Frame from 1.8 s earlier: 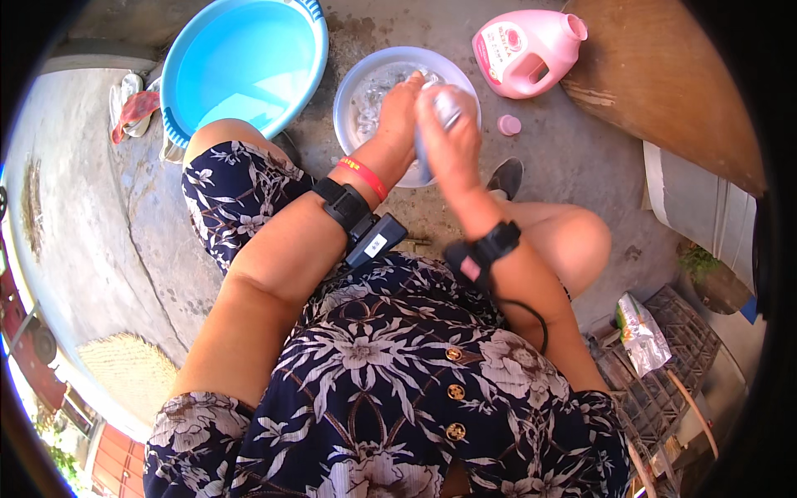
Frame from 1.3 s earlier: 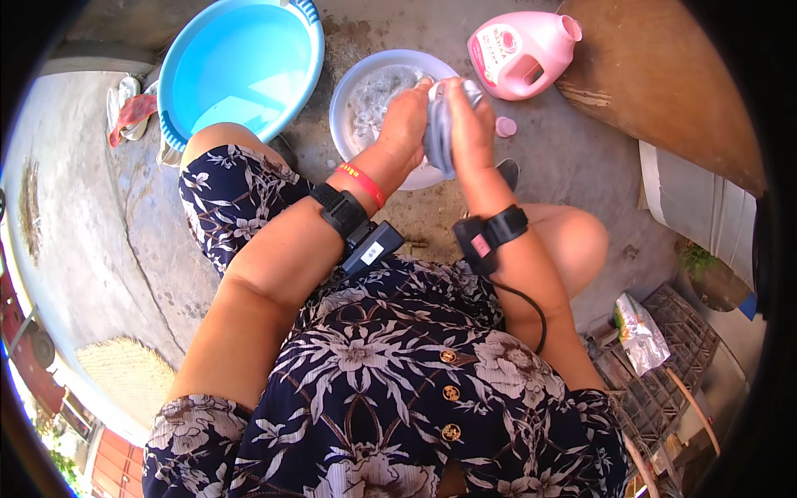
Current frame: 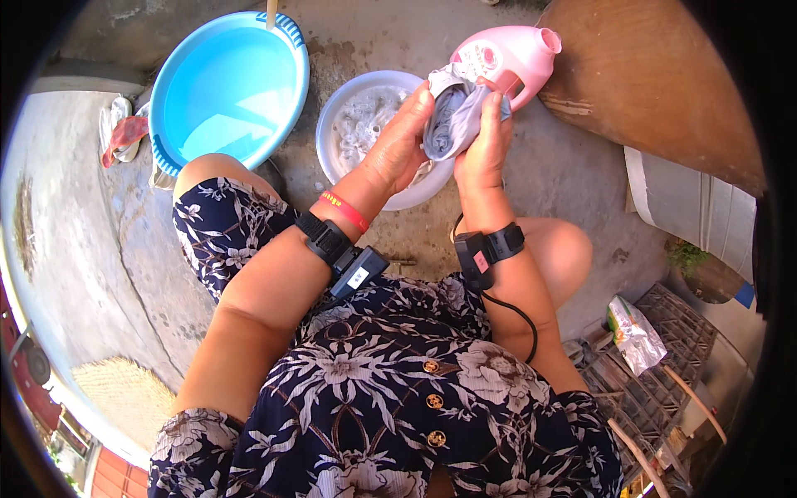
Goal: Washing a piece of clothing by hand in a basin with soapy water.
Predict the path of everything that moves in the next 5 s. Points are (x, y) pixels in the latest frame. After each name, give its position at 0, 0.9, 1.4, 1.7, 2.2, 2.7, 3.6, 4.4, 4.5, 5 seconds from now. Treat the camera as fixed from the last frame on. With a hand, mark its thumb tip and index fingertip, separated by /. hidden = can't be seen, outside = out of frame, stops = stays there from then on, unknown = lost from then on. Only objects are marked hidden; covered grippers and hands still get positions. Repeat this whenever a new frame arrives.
light grey garment: (453, 115) (449, 106) (424, 143) (425, 153) (432, 161) (410, 149) (387, 145) (388, 141) (399, 152) (428, 164)
left hand: (423, 86)/(440, 82) (395, 70)/(429, 81) (415, 98)/(428, 98) (421, 116)/(429, 109) (424, 113)/(435, 114) (414, 104)/(431, 108) (399, 99)/(415, 101) (406, 106)/(419, 107) (421, 118)/(430, 119) (419, 111)/(433, 116)
right hand: (501, 89)/(478, 78) (488, 86)/(494, 80) (431, 97)/(428, 81) (417, 117)/(410, 103) (443, 96)/(425, 92) (431, 107)/(419, 98) (403, 131)/(399, 110) (405, 133)/(395, 128) (396, 141)/(393, 134) (434, 104)/(417, 101)

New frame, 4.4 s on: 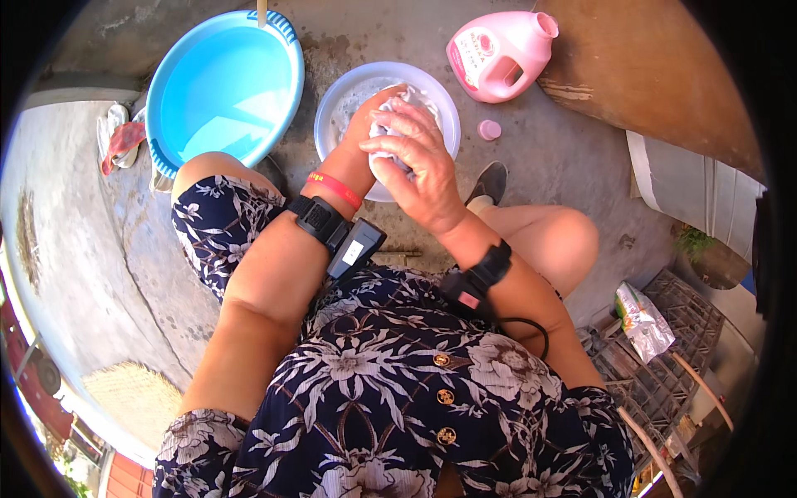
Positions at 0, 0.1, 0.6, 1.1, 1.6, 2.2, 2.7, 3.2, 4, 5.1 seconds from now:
light grey garment: (389, 133) (400, 144) (430, 155) (422, 147) (405, 136) (416, 140) (428, 121) (408, 129) (382, 132) (391, 138)
left hand: (405, 97)/(418, 98) (421, 109)/(430, 110) (418, 103)/(433, 107) (421, 98)/(439, 101) (409, 94)/(426, 95) (417, 99)/(434, 101) (394, 80)/(418, 79) (400, 81)/(413, 80) (383, 96)/(408, 97) (402, 97)/(414, 103)
right hand: (405, 125)/(394, 120) (396, 132)/(393, 126) (433, 95)/(416, 92) (455, 88)/(429, 89) (430, 98)/(420, 89) (415, 113)/(411, 98) (457, 90)/(449, 80) (405, 111)/(417, 86) (384, 126)/(391, 97) (393, 143)/(390, 131)

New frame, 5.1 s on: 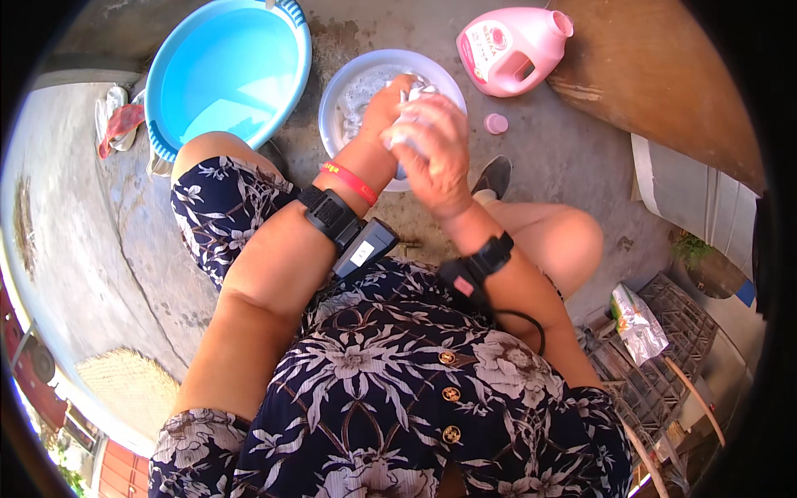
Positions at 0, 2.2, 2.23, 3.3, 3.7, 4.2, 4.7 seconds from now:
light grey garment: (405, 128) (418, 145) (430, 145) (417, 132) (422, 133) (413, 176) (446, 148)
left hand: (417, 87)/(428, 94) (430, 94)/(436, 97) (435, 98)/(438, 100) (430, 99)/(431, 96) (423, 90)/(435, 96) (442, 105)/(435, 102) (445, 104)/(449, 110)
right hand: (409, 132)/(406, 120) (415, 130)/(425, 118) (417, 127)/(428, 114) (417, 120)/(427, 114) (429, 110)/(436, 104) (416, 123)/(421, 115) (449, 97)/(452, 89)

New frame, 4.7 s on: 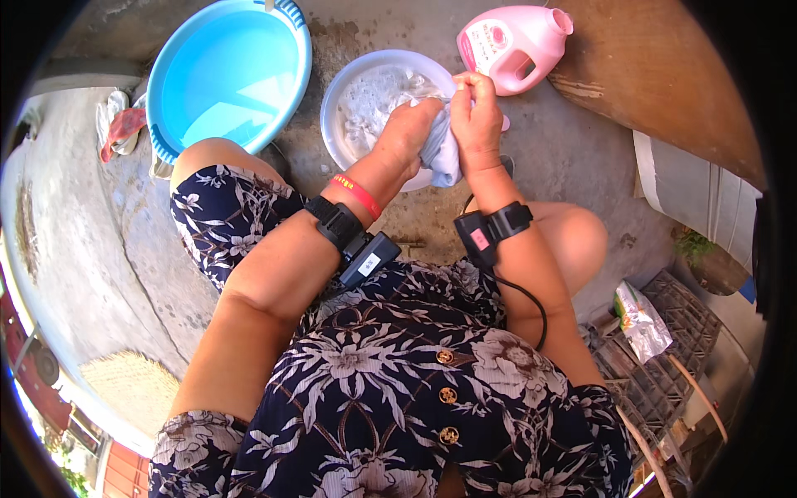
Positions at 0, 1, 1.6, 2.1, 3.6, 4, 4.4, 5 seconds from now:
light grey garment: (441, 143) (428, 151) (442, 147) (440, 146) (412, 173) (439, 112) (442, 99) (422, 127)
left hand: (438, 98)/(443, 104) (437, 102)/(444, 106) (434, 106)/(440, 104) (438, 98)/(445, 103) (419, 106)/(426, 105) (419, 68)/(425, 69) (404, 58)/(415, 51) (415, 83)/(424, 84)
right hand: (442, 92)/(445, 83) (447, 88)/(446, 79) (438, 97)/(436, 88) (451, 87)/(450, 77) (402, 116)/(396, 105) (482, 75)/(457, 71) (492, 69)/(464, 57) (406, 114)/(405, 93)

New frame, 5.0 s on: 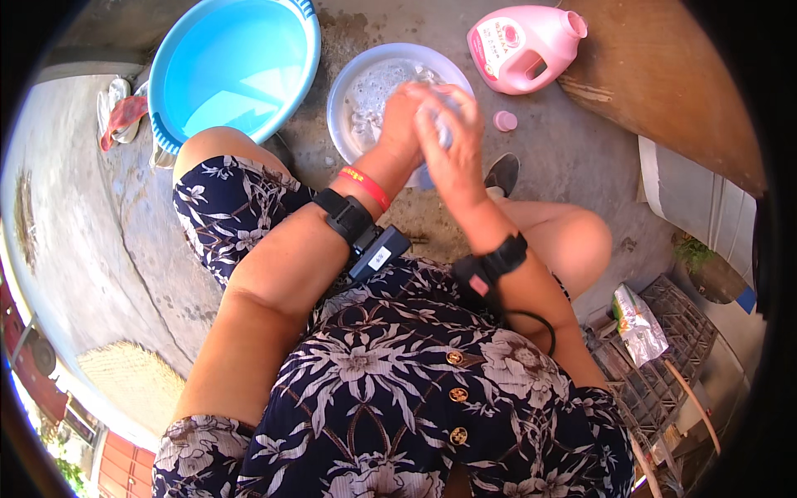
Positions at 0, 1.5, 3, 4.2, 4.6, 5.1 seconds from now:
light grey garment: (436, 127) (445, 129) (453, 140) (437, 157) (484, 111) (496, 110)
left hand: (429, 82)/(439, 83) (444, 92)/(453, 92) (447, 100)/(454, 97) (438, 98)/(449, 102) (421, 56)/(447, 62) (433, 64)/(452, 68)
right hand: (421, 113)/(421, 92) (460, 81)/(451, 74) (454, 92)/(448, 83) (433, 102)/(428, 92) (536, 73)/(513, 56) (557, 77)/(529, 54)

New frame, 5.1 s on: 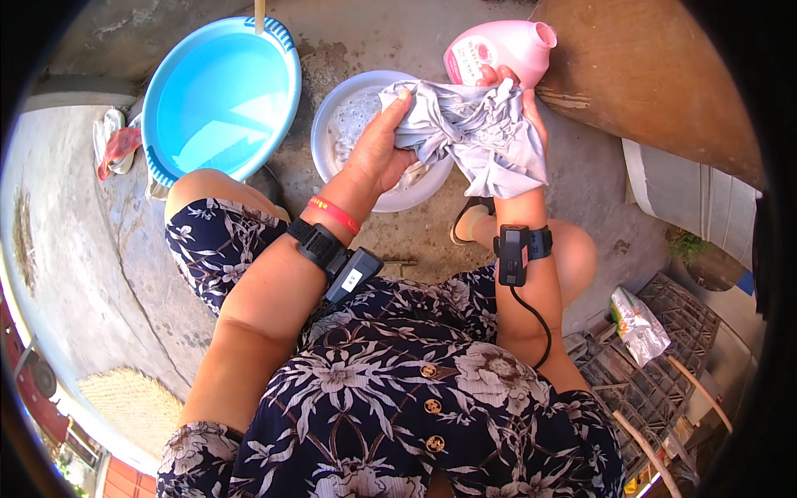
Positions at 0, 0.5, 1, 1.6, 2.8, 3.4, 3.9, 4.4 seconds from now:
light grey garment: (470, 129) (469, 130) (469, 123) (471, 136) (434, 135) (437, 129) stops
left hand: (406, 90)/(425, 92) (442, 120)/(434, 93) (436, 130)/(432, 93) (454, 133)/(442, 88) (411, 105)/(426, 106) (418, 96)/(430, 97) (427, 95)/(429, 94) (422, 88)/(431, 97)
right hand: (528, 90)/(499, 70) (524, 92)/(495, 70) (544, 93)/(517, 68) (523, 85)/(485, 64) (468, 94)/(461, 79) (456, 104)/(468, 78) (473, 96)/(477, 82) (477, 94)/(478, 77)

